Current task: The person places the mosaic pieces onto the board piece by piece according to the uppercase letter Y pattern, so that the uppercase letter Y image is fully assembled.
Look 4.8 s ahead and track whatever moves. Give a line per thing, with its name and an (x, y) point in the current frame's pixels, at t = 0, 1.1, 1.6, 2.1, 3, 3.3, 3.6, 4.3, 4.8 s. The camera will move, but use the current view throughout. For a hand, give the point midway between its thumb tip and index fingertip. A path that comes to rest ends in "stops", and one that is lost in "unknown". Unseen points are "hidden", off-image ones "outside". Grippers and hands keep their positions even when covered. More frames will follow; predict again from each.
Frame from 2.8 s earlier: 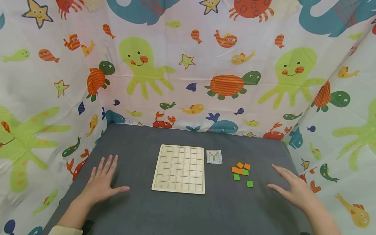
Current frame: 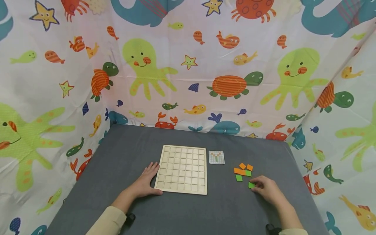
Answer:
green square mosaic tile: (251, 185) (247, 177) (238, 174) (230, 172) (219, 170) (215, 171) (211, 169) (199, 170) (194, 172)
right hand: (251, 185) (246, 176) (238, 174) (231, 171) (219, 170) (215, 170) (212, 170) (200, 170) (194, 171)

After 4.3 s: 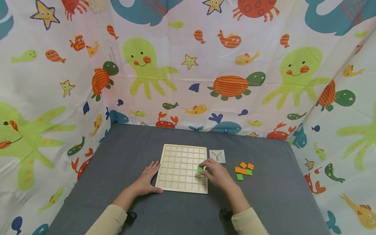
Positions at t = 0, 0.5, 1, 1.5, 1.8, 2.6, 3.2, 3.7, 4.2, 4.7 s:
green square mosaic tile: (200, 170) (195, 171) (188, 173) (184, 176) (182, 176) stops
right hand: (201, 169) (195, 170) (189, 172) (184, 175) (183, 176) (183, 178) (186, 171) (192, 166) (201, 164) (214, 162)

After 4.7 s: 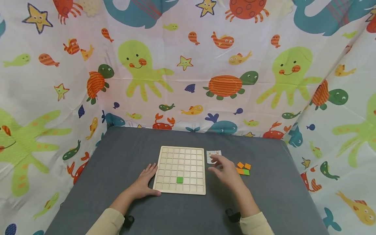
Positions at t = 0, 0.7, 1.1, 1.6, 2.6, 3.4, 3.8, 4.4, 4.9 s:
green square mosaic tile: (247, 172) (247, 172) (247, 172) (247, 172) (246, 172) (247, 172) (247, 173) (246, 170) (239, 166)
right hand: (211, 162) (224, 164) (231, 166) (240, 167) (249, 171) (248, 172) (248, 174) (247, 170) (240, 166)

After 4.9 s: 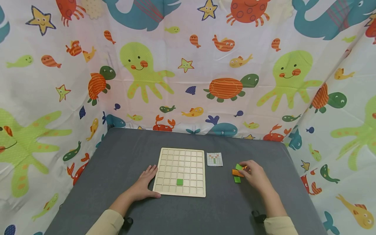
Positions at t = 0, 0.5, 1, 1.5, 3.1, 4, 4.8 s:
green square mosaic tile: (239, 168) (230, 167) (223, 167) (216, 166) (201, 166) (192, 166) (183, 172)
right hand: (240, 168) (231, 167) (224, 168) (217, 166) (202, 166) (193, 166) (184, 172)

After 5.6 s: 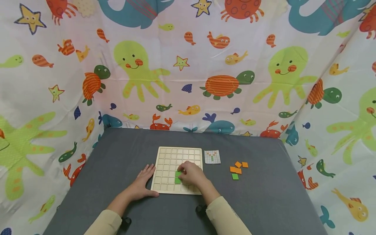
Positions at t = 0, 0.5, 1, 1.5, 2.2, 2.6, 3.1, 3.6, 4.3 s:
right hand: (180, 173) (180, 173) (188, 170) (197, 169) (208, 168) (213, 168) (220, 169) (229, 169) (236, 175)

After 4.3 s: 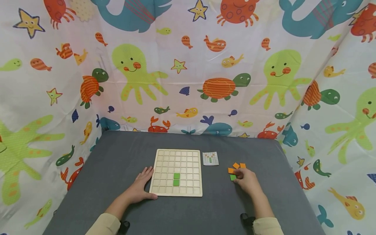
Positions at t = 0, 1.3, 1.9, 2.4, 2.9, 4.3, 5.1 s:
green square mosaic tile: (233, 178) (223, 169) (214, 167) (206, 166) (199, 164) (180, 164) (177, 168)
right hand: (235, 176) (223, 170) (214, 167) (206, 166) (199, 164) (181, 164) (178, 168)

